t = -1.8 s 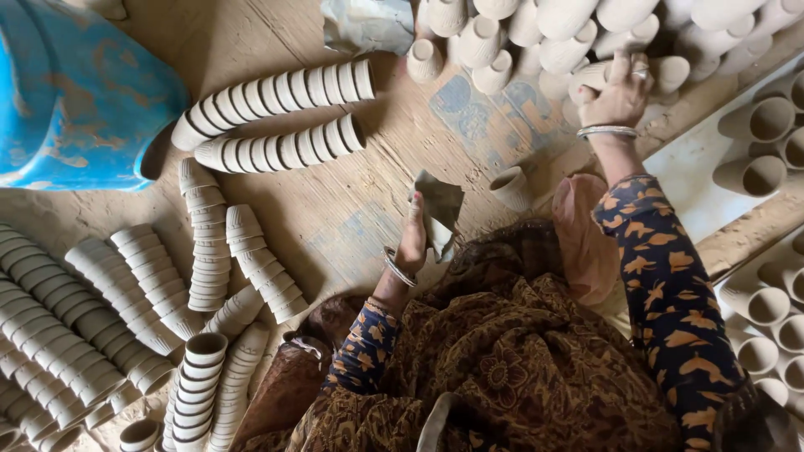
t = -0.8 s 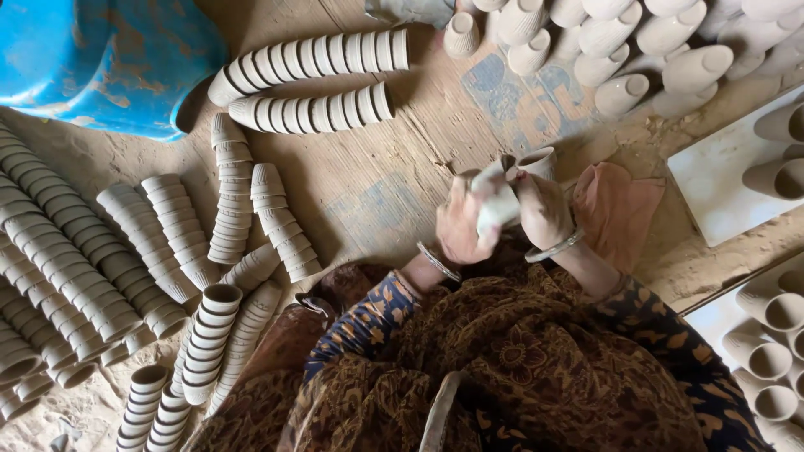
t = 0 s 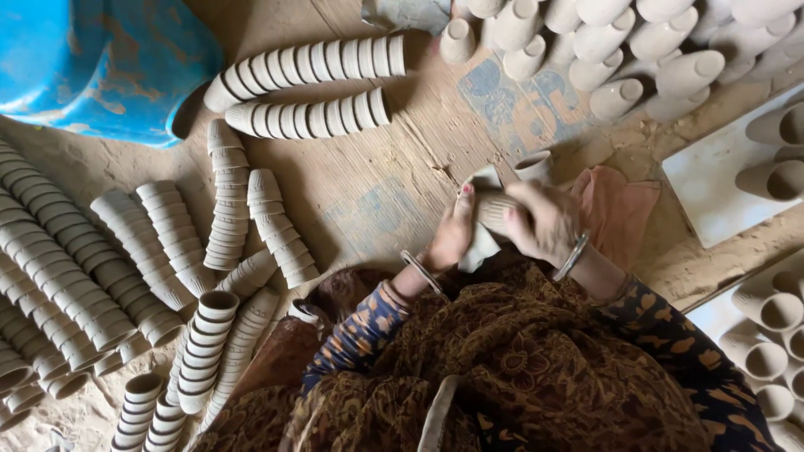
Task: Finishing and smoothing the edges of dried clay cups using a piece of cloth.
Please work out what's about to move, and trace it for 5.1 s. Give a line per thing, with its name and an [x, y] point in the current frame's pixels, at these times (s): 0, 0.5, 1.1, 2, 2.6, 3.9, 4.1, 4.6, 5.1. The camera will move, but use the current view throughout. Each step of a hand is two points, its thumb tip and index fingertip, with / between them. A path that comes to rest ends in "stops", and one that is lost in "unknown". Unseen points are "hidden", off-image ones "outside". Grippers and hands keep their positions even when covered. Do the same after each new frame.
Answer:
grey-green cloth piece: [481, 223] [462, 203] [456, 173] [452, 176] [469, 171] [476, 195] [474, 228] [460, 197] [462, 198]
ribbed clay cup: [500, 211] [498, 210] [551, 103] [531, 153] stops
ribbed clay cup: [616, 98] [616, 98] [616, 98] [630, 61] [543, 168] [498, 217] [492, 221] [583, 154] [527, 114]
left hand: [480, 191]/[497, 192] [471, 178]/[487, 188] [423, 151]/[461, 161] [423, 156]/[452, 158] [448, 171]/[463, 144] [456, 191]/[477, 176] [462, 188]/[486, 187] [429, 170]/[465, 182] [426, 173]/[452, 173]
right hand: [504, 205]/[506, 196] [509, 209]/[518, 190] [552, 109]/[556, 100] [613, 83]/[636, 56] [556, 185]/[558, 155] [500, 192]/[500, 185] [496, 209]/[503, 192] [579, 162]/[571, 106] [532, 108]/[529, 102]

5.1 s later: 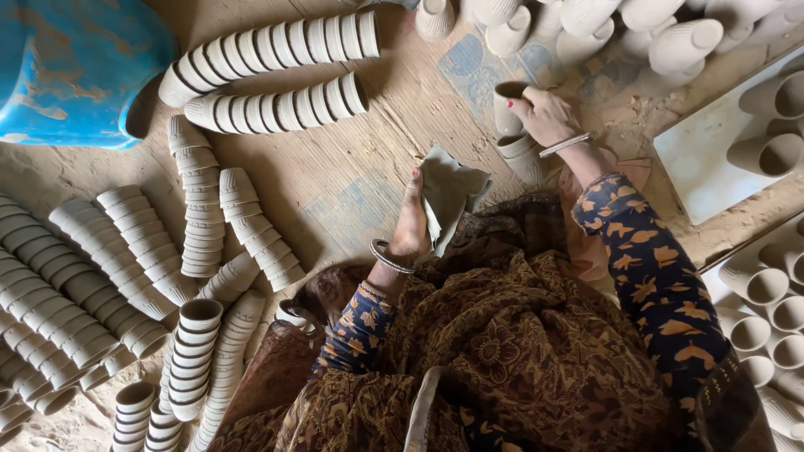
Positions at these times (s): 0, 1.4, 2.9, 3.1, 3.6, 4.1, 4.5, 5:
grey-green cloth piece: [450, 195] [418, 180] [416, 180] [417, 181] [407, 177] [488, 198] [483, 196] [476, 204]
ribbed clay cup: [511, 108] [527, 160] stops
ribbed clay cup: [435, 18] [475, 128] [472, 136] [469, 135] [520, 178] [512, 200] [512, 207] [505, 200]
left hand: [412, 172]/[438, 169] [374, 172]/[422, 167] [373, 173]/[412, 161] [374, 173]/[413, 163] [364, 165]/[405, 147] [505, 229]/[490, 171] [484, 195]/[479, 168] [477, 188]/[484, 163]
right hand: [515, 99]/[512, 93] [479, 130]/[477, 114] [469, 135]/[481, 122] [463, 138]/[478, 115] [538, 140]/[514, 142] [516, 170]/[500, 175] [515, 172]/[505, 170] [521, 179]/[511, 172]

